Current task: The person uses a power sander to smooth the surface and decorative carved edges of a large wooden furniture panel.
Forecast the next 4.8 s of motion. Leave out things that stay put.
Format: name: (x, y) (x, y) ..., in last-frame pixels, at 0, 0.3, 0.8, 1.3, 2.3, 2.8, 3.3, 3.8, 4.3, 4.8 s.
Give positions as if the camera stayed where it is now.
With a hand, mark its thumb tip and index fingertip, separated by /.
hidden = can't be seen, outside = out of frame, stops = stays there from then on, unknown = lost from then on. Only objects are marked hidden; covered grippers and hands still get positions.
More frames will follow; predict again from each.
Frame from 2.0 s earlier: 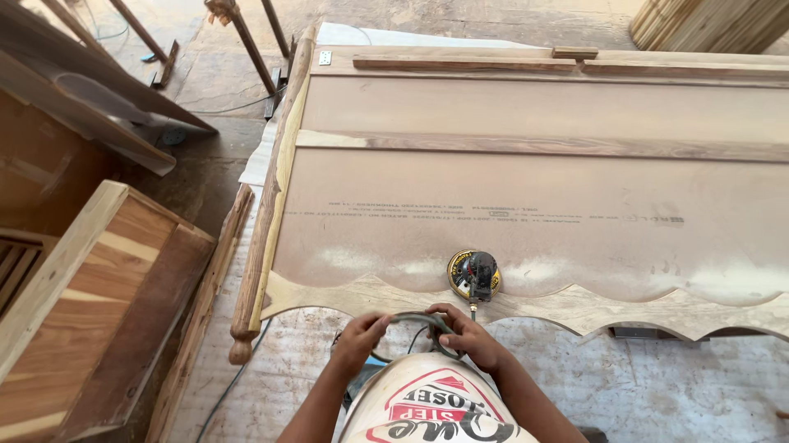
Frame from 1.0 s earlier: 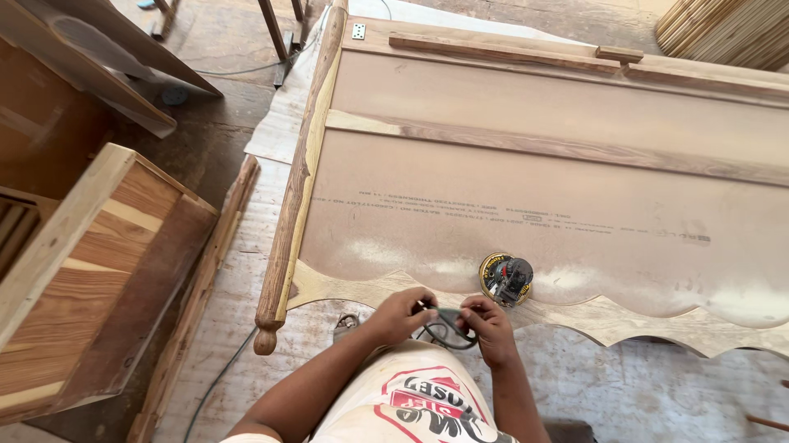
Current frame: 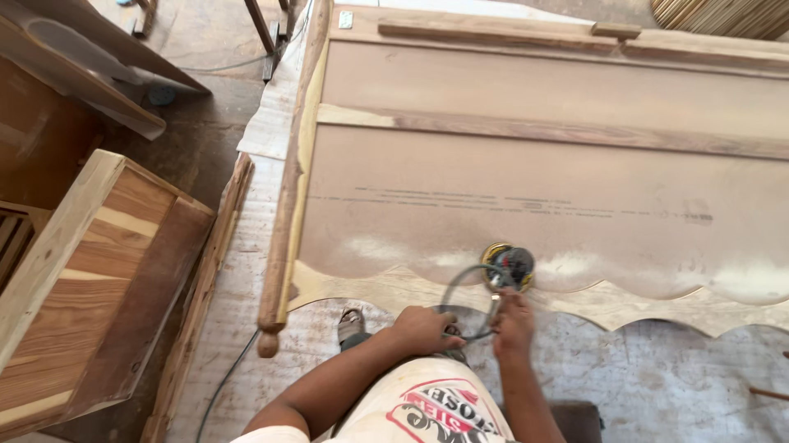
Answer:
yellow and black orbital sander with blue pad: (508, 266) (508, 266) (537, 274) (538, 284) (352, 233) (375, 213) (473, 287) (521, 318) (557, 349) (697, 305)
dark green air hose: (466, 302) (477, 303) (570, 320) (535, 335) (534, 344) (553, 343) (553, 343) (553, 343) (553, 343) (458, 337)
left hand: (460, 347)/(452, 322) (473, 328)/(452, 298) (553, 288)/(533, 254) (564, 298)/(531, 265) (332, 252)/(341, 228) (339, 208)/(365, 187) (440, 244)/(484, 240) (511, 286)/(538, 270) (527, 332)/(554, 296) (432, 380)/(421, 366)
right hand: (510, 293)/(502, 296) (515, 285)/(510, 288) (575, 282)/(571, 286) (552, 290)/(547, 295) (638, 355)/(612, 356) (511, 316)/(520, 304) (464, 328)/(461, 308) (538, 309)/(492, 307) (558, 305)/(515, 300) (695, 303)/(655, 272)

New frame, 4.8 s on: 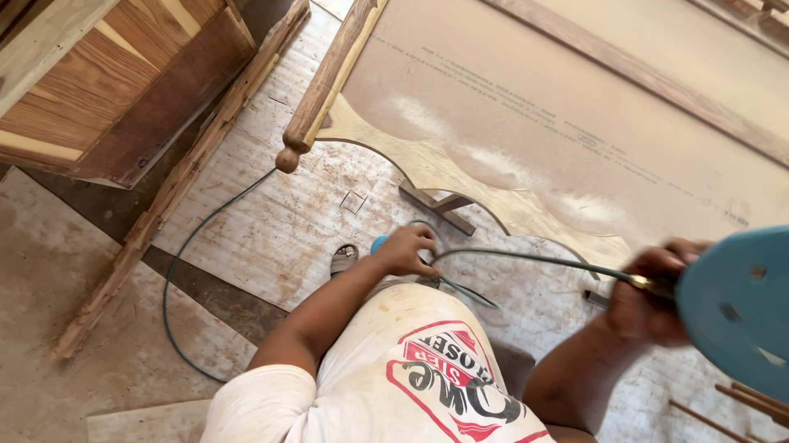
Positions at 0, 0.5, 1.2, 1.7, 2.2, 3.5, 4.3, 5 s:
yellow and black orbital sander with blue pad: (736, 308) (750, 334) (699, 302) (571, 253) (557, 224) (428, 135) (380, 124) (391, 128)
dark green air hose: (475, 251) (285, 246) (288, 256) (253, 29) stops
left hand: (439, 276)/(433, 261) (274, 201)/(271, 206) (240, 278)/(243, 281) (238, 305)/(234, 319) (335, 349)/(327, 343) (313, 148)/(296, 140) (332, 136)/(332, 124) (406, 132)/(417, 129)
right hand: (738, 305)/(718, 267) outside (718, 328)/(719, 303) (564, 260)/(601, 262) (551, 227)/(586, 218) (420, 140)/(447, 124) (373, 130)/(395, 114) (383, 146)/(407, 135)

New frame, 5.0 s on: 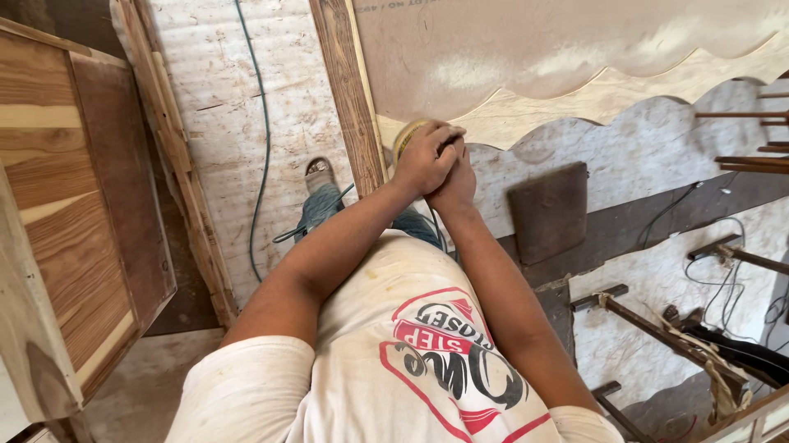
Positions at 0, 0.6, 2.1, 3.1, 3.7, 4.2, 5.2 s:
yellow and black orbital sander with blue pad: (422, 140) (417, 128) (426, 150) (450, 113) (459, 119) (468, 119) (497, 115)
left hand: (453, 146)/(460, 130) (445, 119)/(452, 108) (449, 152)/(452, 140) (467, 116)/(468, 105) (465, 123)/(465, 111) (482, 121)/(479, 112) (380, 167)/(376, 139)
right hand: (420, 162)/(440, 133) (422, 151)/(436, 116) (428, 170)/(442, 142) (443, 138)/(467, 108) (443, 147)/(453, 121) (452, 143)/(470, 116) (482, 129)/(510, 99)

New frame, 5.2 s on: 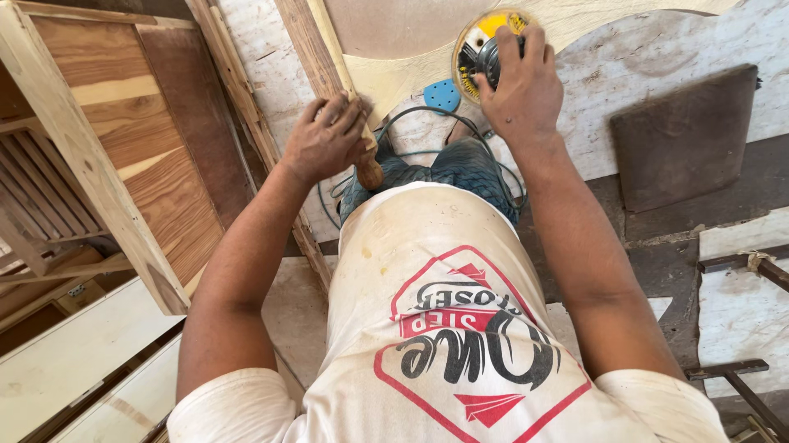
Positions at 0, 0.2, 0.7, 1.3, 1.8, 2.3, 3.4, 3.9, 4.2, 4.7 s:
yellow and black orbital sander with blue pad: (493, 57) (496, 55) (399, 101) (377, 100) (415, 72) (394, 74) (421, 81) (450, 73) (398, 98) (383, 101)
left hand: (369, 142)/(365, 111) (372, 150)/(369, 115) (423, 146)/(411, 102) (404, 141)/(391, 98) (440, 108)/(430, 62) (418, 107)/(404, 61) (447, 120)/(438, 72) (487, 102)/(446, 55) (417, 113)/(372, 95) (399, 109)/(374, 88)
right hand: (480, 79)/(502, 32) (480, 80)/(502, 31) (409, 129)/(409, 93) (394, 130)/(396, 93) (415, 106)/(418, 66) (405, 104)/(405, 64) (424, 119)/(424, 76) (452, 108)/(447, 70) (401, 128)/(383, 100) (394, 128)/(377, 103)

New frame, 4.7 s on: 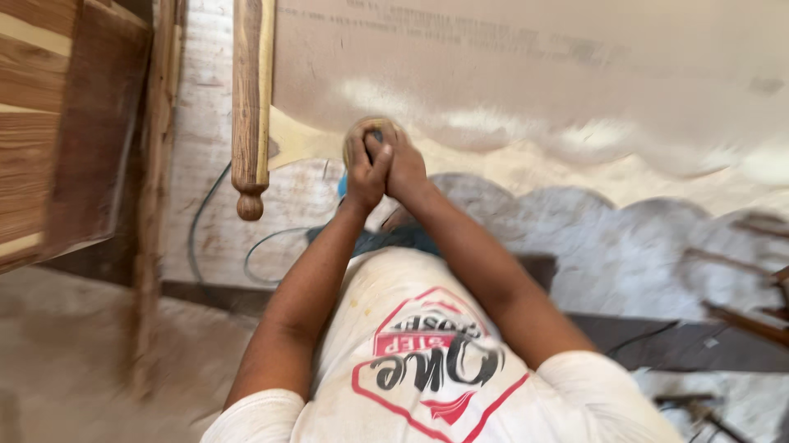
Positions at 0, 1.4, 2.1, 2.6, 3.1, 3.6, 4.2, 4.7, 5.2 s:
yellow and black orbital sander with blue pad: (374, 141) (389, 161) (335, 150) (425, 154) (402, 157) (355, 143) (491, 173) (434, 147) (377, 133)
left hand: (387, 151)/(373, 128) (410, 164)/(400, 145) (346, 152)/(338, 135) (450, 157)/(443, 142) (422, 159)/(417, 156) (354, 142)/(356, 143) (513, 170)/(513, 164) (440, 149)/(443, 147) (367, 127)/(375, 122)
right hand: (369, 166)/(365, 141) (391, 181)/(386, 162) (344, 173)/(337, 153) (428, 167)/(428, 144) (409, 170)/(409, 152) (359, 166)/(354, 135) (490, 191)/(503, 160) (431, 170)/(441, 142) (372, 161)/(372, 139)

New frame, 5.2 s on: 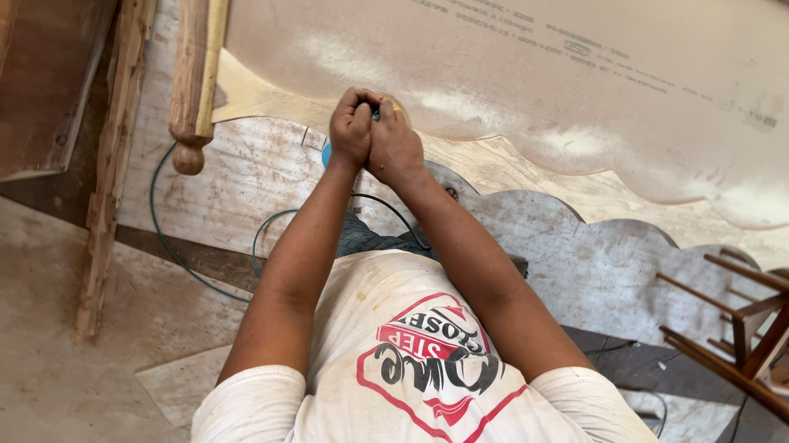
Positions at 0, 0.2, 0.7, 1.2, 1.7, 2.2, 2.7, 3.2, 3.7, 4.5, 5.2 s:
yellow and black orbital sander with blue pad: (376, 113) (413, 118) (530, 159) (504, 153) (464, 123) (477, 127) (466, 172) (356, 137) (275, 105) (303, 109) (454, 158)
left hand: (365, 104)/(376, 100) (406, 112)/(421, 105) (527, 151)/(544, 151) (499, 150)/(516, 147) (449, 116)/(469, 111) (471, 119)/(489, 115) (468, 167)/(484, 160) (332, 133)/(350, 120) (245, 103)/(260, 88) (291, 105)/(304, 93) (457, 150)/(468, 142)
right hand: (366, 143)/(370, 118) (396, 151)/(409, 118) (497, 186)/(532, 154) (481, 182)/(503, 152) (445, 152)/(454, 128) (455, 155)/(471, 124) (453, 194)/(466, 164) (346, 166)/(342, 141) (269, 136)/(260, 110) (318, 150)/(300, 120) (445, 185)/(451, 155)

